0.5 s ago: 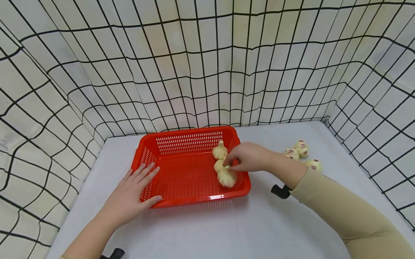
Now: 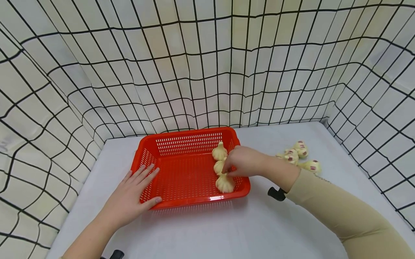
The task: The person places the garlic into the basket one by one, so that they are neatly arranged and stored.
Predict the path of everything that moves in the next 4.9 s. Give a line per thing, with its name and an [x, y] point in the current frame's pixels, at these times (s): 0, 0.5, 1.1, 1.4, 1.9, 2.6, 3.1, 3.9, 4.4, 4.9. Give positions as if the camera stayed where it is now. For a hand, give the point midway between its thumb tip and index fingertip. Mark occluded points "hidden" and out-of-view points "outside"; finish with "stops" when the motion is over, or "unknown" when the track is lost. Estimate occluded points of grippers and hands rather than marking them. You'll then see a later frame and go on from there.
garlic bulb: [278, 167] [278, 167] [278, 167] [278, 167] [278, 167] [278, 167] [278, 167] [278, 165] [275, 158] [261, 146]
right hand: [218, 175] [216, 177] [217, 176] [218, 172] [228, 161] [253, 155] [273, 156] [275, 159] [272, 151] [259, 139]

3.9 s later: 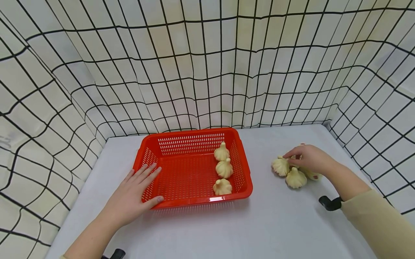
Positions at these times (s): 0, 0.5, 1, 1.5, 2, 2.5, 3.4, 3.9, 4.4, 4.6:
garlic bulb: [281, 166] [278, 159] [265, 147] [245, 138] [221, 139] [206, 146] [206, 155] stops
right hand: [278, 160] [275, 152] [262, 140] [240, 131] [214, 130] [197, 137] [194, 147] stops

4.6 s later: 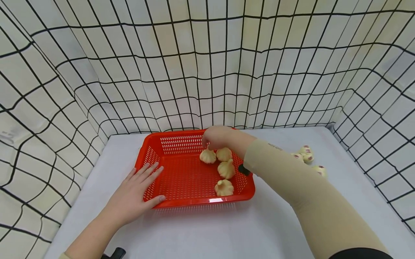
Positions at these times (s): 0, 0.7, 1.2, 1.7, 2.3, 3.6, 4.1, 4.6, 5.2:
garlic bulb: [297, 157] [297, 157] [297, 157] [297, 157] [297, 157] [293, 161] [289, 158] [277, 158] [268, 166]
right hand: [199, 148] [200, 139] [215, 133] [241, 140] [271, 153] [280, 160] [279, 157] [268, 157] [259, 165]

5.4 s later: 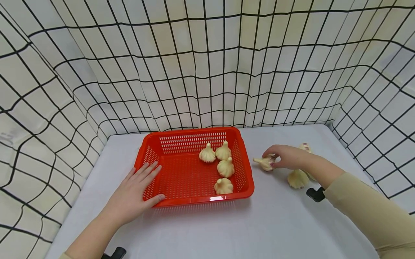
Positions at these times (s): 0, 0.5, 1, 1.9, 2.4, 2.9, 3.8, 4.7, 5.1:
garlic bulb: [266, 163] [266, 163] [271, 161] [272, 159] [272, 158] [273, 160] [270, 141] [236, 134] [216, 145]
right hand: [258, 163] [257, 162] [263, 159] [265, 153] [262, 150] [263, 150] [263, 133] [231, 126] [210, 136]

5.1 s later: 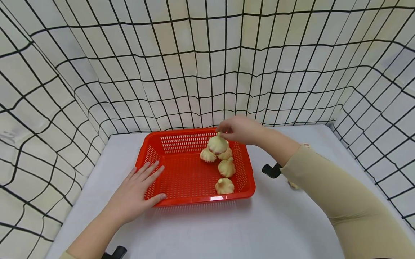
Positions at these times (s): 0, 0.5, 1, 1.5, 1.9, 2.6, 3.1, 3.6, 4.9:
garlic bulb: [217, 145] [210, 156] [210, 163] [209, 169] stops
right hand: [211, 136] [203, 149] [202, 155] [201, 160] [202, 160] [201, 158] [208, 149] [225, 147] [283, 168]

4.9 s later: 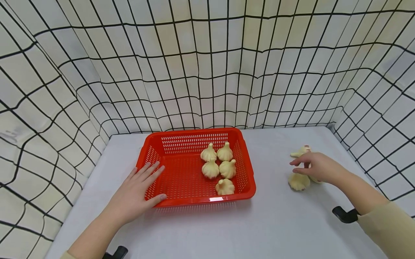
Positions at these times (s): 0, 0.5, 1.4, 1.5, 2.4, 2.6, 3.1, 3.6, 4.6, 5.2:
garlic bulb: [299, 181] [299, 181] [291, 166] [288, 163] [252, 148] [242, 150] [227, 157] [212, 167] [210, 186] [212, 186]
right hand: [283, 169] [286, 171] [283, 156] [282, 152] [244, 138] [235, 141] [218, 149] [203, 160] [200, 179] [203, 182]

